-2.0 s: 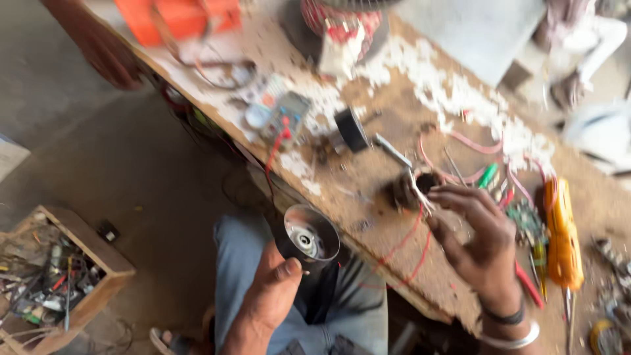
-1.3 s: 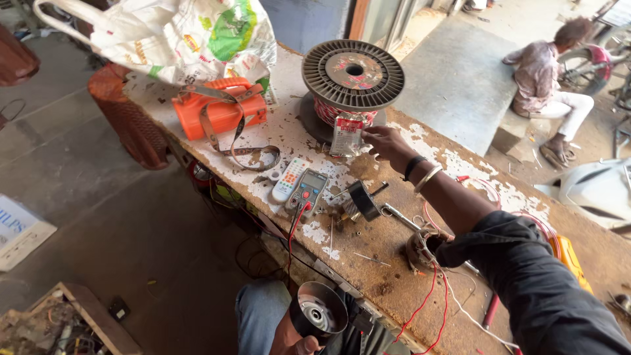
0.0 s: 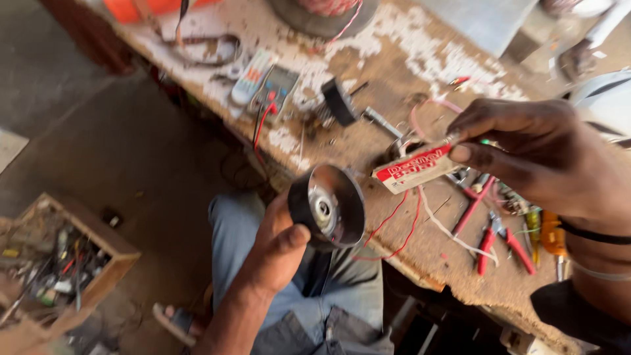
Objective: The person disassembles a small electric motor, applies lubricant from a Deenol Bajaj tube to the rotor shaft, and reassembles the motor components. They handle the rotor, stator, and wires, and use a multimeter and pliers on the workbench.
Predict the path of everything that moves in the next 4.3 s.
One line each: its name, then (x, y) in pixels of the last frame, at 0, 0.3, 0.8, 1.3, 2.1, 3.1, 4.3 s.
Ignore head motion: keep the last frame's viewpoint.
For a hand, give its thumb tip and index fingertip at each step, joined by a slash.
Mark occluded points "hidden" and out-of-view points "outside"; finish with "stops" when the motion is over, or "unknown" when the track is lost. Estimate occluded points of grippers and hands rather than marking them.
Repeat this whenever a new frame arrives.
black cup-shaped motor end cover: (327, 206) (322, 201) (324, 204) (328, 203) (338, 206) (336, 188) (316, 179)
red and white Deenol Bajaj lubricant pouch: (419, 166) (390, 189) (369, 193) (373, 186) (456, 147) (374, 194) (406, 47)
left hand: (302, 233)/(331, 174) (298, 228)/(321, 163) (297, 223)/(323, 173) (297, 221)/(328, 178) (337, 255)/(307, 148) (357, 188)/(312, 190) (341, 201)/(303, 151)
right hand: (466, 161)/(452, 156) (436, 175)/(424, 164) (398, 182)/(386, 176) (396, 179)/(386, 169) (512, 141)/(489, 144) (407, 182)/(399, 174) (439, 48)/(433, 46)

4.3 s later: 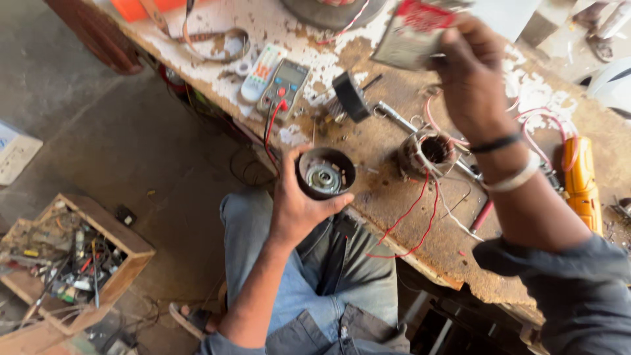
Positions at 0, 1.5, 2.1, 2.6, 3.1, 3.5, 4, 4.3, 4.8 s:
black cup-shaped motor end cover: (324, 174) (377, 177) (386, 182) (371, 180) (373, 187) (382, 184) (360, 185) (367, 186) (372, 187)
red and white Deenol Bajaj lubricant pouch: (416, 32) (357, 25) stops
left hand: (350, 195)/(311, 145) (392, 190)/(364, 157) (394, 192)/(377, 163) (383, 203)/(363, 151) (384, 206)/(364, 159) (371, 190)/(380, 174) (368, 190)/(353, 173) (375, 193)/(351, 169) (378, 198)/(358, 168)
right hand: (451, 33)/(444, 30) (410, 210)/(386, 169) (392, 222)/(377, 169) (407, 224)/(377, 185) (399, 220)/(372, 194) (384, 239)/(377, 178) (391, 243)/(371, 196) (366, 229)/(365, 188) (366, 224)/(365, 196)

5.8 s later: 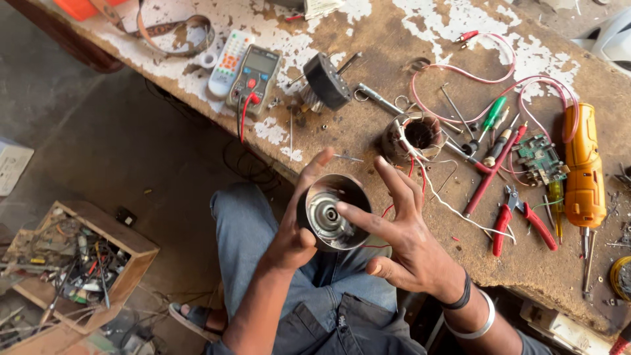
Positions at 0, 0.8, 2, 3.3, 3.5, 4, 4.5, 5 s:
black cup-shaped motor end cover: (334, 212) (318, 207) (314, 206) (329, 212) (330, 212) (290, 200) (286, 172) (317, 115)
motor rotor with shaft and black cover: (324, 83) (324, 83) (324, 83) (324, 83) (324, 83) (324, 83) (328, 86) (429, 58)
left hand: (305, 239)/(327, 153) (284, 225)/(313, 161) (272, 222)/(308, 160) (281, 218)/(330, 166) (285, 220)/(329, 167) (256, 203)/(281, 169) (268, 165)/(264, 139) (319, 106)/(304, 85)
right hand: (370, 267)/(346, 211) (337, 275)/(339, 195) (342, 279)/(331, 202) (331, 253)/(348, 209) (324, 269)/(337, 216) (370, 113)/(360, 72) (332, 125)/(319, 58) (416, 85)/(440, 24)

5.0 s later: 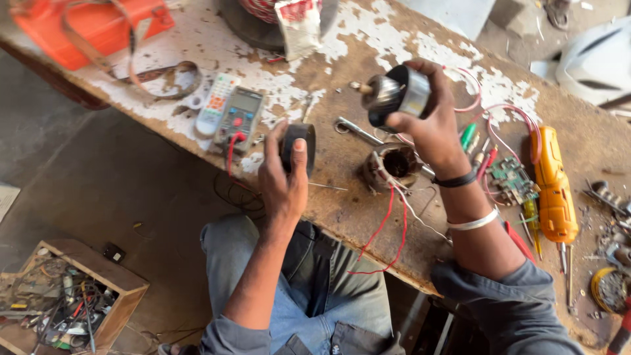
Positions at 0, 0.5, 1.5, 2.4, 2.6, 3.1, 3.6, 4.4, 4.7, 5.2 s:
black cup-shaped motor end cover: (299, 151) (296, 140) (303, 141) (295, 148) (289, 148) (288, 149) (296, 145) (326, 160) stops
motor rotor with shaft and black cover: (396, 97) (365, 127) (351, 138) (336, 142) (329, 143) (324, 153) (337, 139) (355, 137) (347, 143) (351, 143)
left hand: (300, 143)/(285, 123) (267, 136)/(284, 104) (291, 147)/(291, 106) (304, 149)/(302, 124) (295, 153)/(300, 125) (293, 155)/(292, 121) (278, 156)/(283, 115) (356, 175)/(316, 130) (353, 169)/(327, 133) (353, 170)/(327, 132)
right hand: (386, 123)/(403, 67) (345, 165)/(364, 96) (334, 178)/(348, 113) (326, 182)/(363, 93) (328, 184)/(354, 96) (335, 190)/(323, 125) (332, 180)/(349, 105) (340, 184)/(372, 92) (332, 195)/(350, 102) (334, 184)/(347, 107)

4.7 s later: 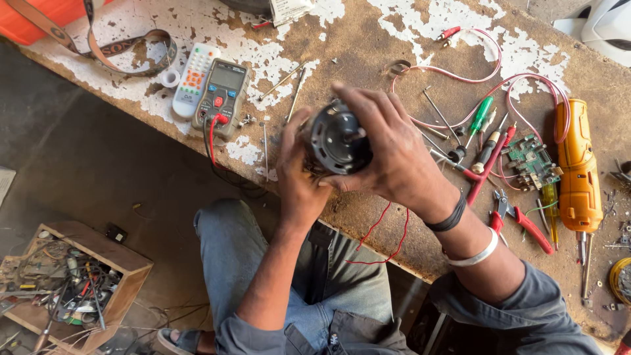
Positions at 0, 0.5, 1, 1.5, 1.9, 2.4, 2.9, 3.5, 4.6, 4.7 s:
black cup-shaped motor end cover: (314, 153) (317, 154) (313, 151) (310, 156) (312, 157) (319, 154) (324, 149) (327, 162) stops
motor rotor with shaft and black cover: (340, 138) (346, 138) (342, 132) (335, 138) (338, 139) (347, 133) (361, 131) (359, 136) (349, 135) (350, 138)
left hand: (352, 162)/(322, 120) (353, 163)/(323, 119) (347, 155)/(320, 116) (354, 165)/(319, 122) (343, 160)/(320, 119) (352, 160)/(321, 114) (368, 177)/(312, 113) (371, 186)/(320, 122) (367, 179)/(313, 120) (362, 179)/(316, 122)
right hand: (324, 195)/(346, 87) (328, 183)/(342, 93) (326, 181)/(344, 90) (322, 183)/(339, 90) (323, 185)/(338, 96) (332, 189)/(345, 85) (343, 176)/(355, 94) (346, 189)/(349, 92) (366, 121)/(363, 111) (370, 120)/(365, 113)

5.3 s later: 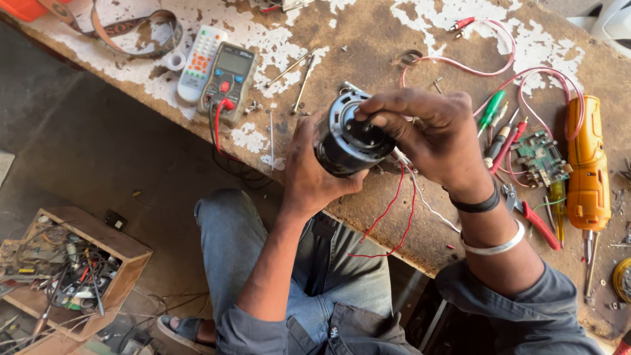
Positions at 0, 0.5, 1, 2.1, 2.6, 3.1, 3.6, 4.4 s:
black cup-shaped motor end cover: (332, 158) (325, 156) (325, 155) (337, 148) (325, 142) stops
motor rotor with shaft and black cover: (357, 131) (352, 131) (350, 130) (375, 134) (360, 126) (448, 63) (424, 76) (401, 82)
left hand: (370, 175)/(327, 111) (369, 169)/(321, 109) (369, 172)/(320, 108) (382, 176)/(329, 116) (360, 161)/(308, 108) (357, 155)/(307, 110) (356, 151)/(304, 109) (360, 154)/(290, 112)
right hand: (374, 116)/(368, 108) (376, 127)/(369, 99) (370, 131)/(370, 91) (388, 125)/(411, 139) (384, 105)/(395, 112) (509, 33)/(482, 64) (477, 47)/(454, 65) (485, 47)/(481, 44)

